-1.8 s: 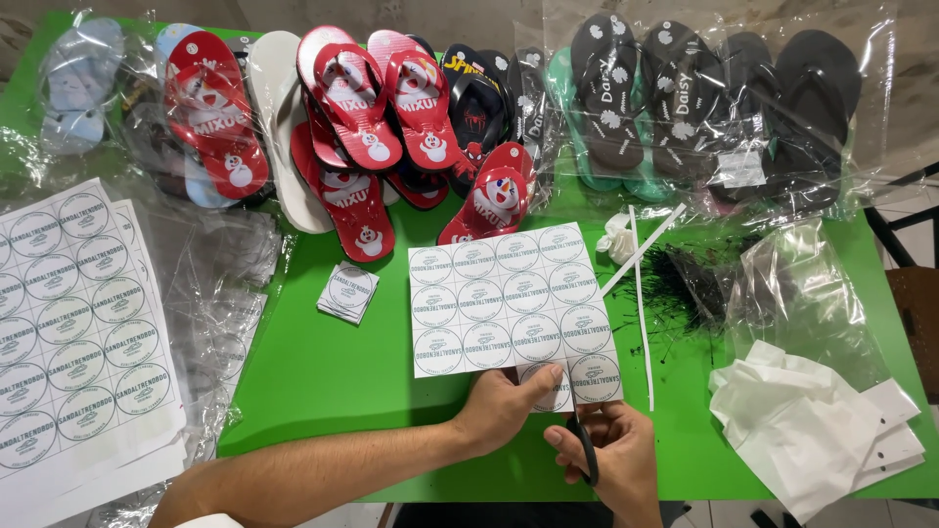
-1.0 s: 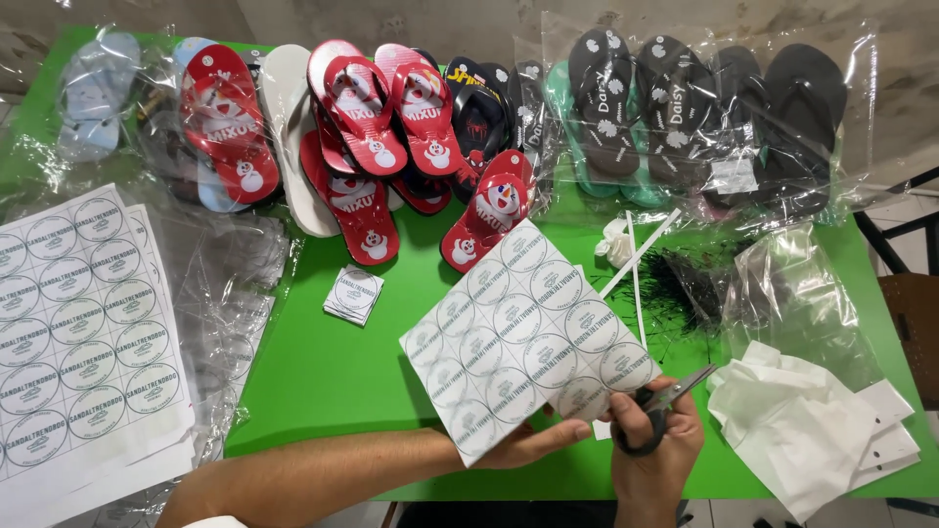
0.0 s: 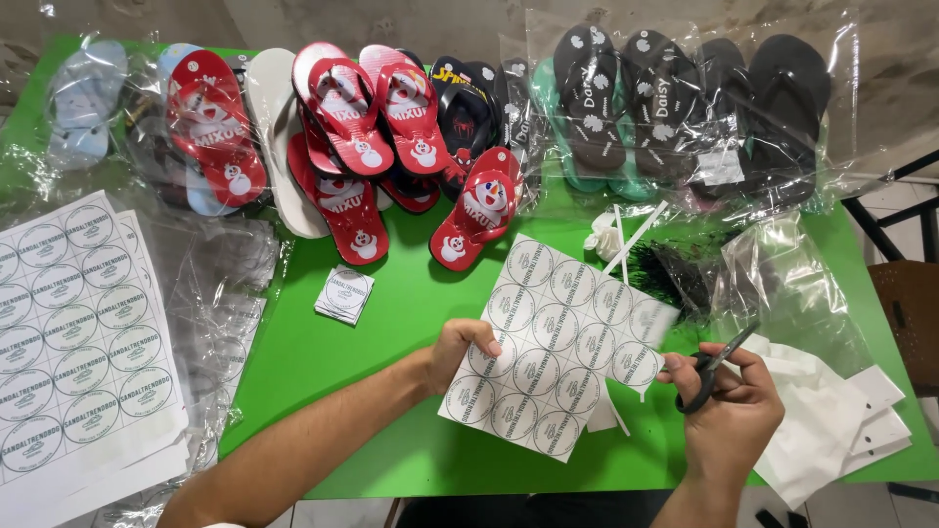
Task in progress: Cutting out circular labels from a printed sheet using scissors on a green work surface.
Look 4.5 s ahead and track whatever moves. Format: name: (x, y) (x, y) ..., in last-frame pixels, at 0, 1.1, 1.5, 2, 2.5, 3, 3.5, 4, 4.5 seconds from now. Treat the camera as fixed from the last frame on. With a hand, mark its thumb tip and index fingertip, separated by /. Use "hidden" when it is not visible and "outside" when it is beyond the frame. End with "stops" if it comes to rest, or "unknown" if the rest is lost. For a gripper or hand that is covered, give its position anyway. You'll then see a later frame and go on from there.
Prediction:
printed label sheet: (550, 345) (544, 342) (547, 350) (553, 359) (557, 354) (554, 356) (552, 356) (550, 360) (552, 365)
black-handled scissors: (710, 368) (607, 422) (613, 430) (628, 431) stops
left hand: (492, 348)/(536, 355) (467, 344)/(501, 331) (471, 356)/(472, 342) (475, 375)/(460, 358) (481, 380)/(500, 369) (478, 382)/(489, 371) (476, 381)/(473, 367) (470, 388)/(457, 378) (470, 389)/(458, 382)
right hand: (671, 356)/(699, 351) (582, 430)/(593, 404) (577, 426)/(593, 397) (583, 399)/(599, 389) (590, 402)/(608, 392) (597, 406)/(607, 397) stops

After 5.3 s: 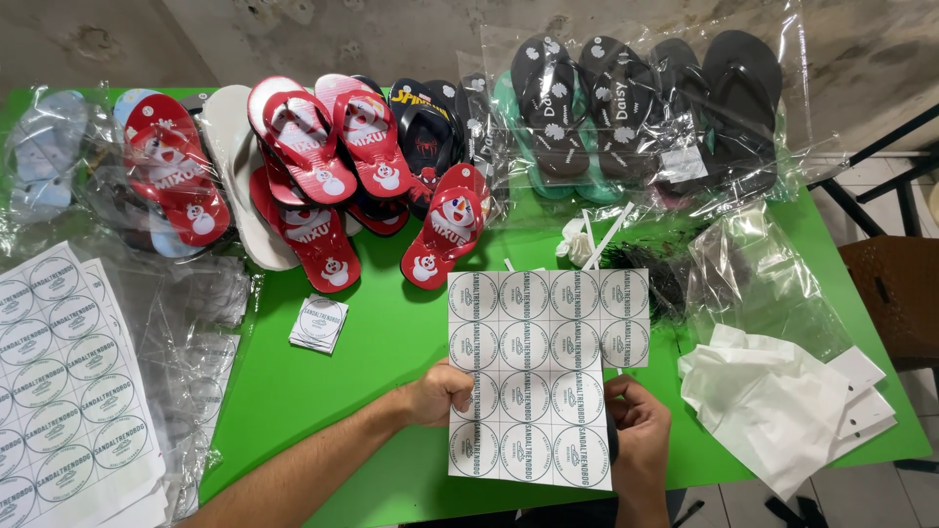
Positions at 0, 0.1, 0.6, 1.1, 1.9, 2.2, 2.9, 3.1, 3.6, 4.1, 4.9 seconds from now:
printed label sheet: (534, 377) (534, 378) (536, 382) (537, 386) (536, 389) (536, 392) stops

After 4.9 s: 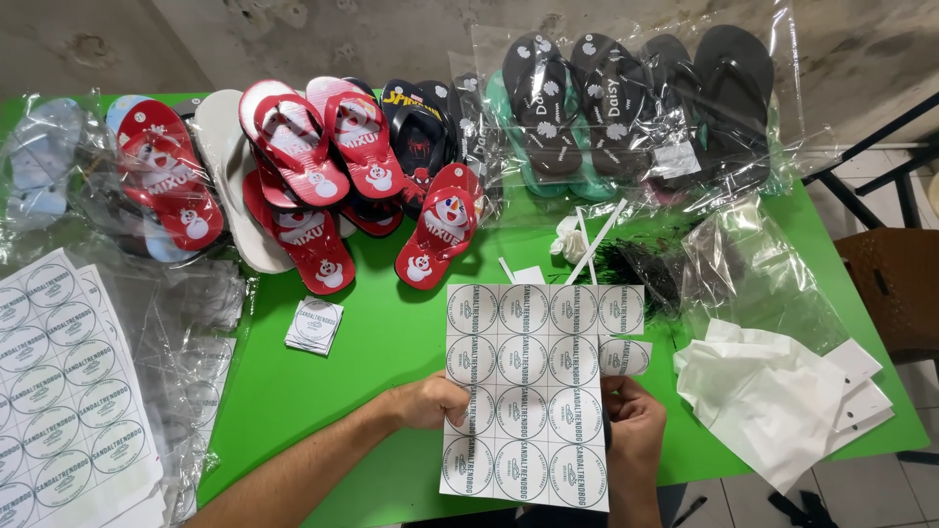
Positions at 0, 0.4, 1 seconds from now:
printed label sheet: (527, 393) (524, 385) (520, 371)
right hand: (574, 401)/(584, 392) (575, 392)/(579, 382) (561, 414)/(565, 384)

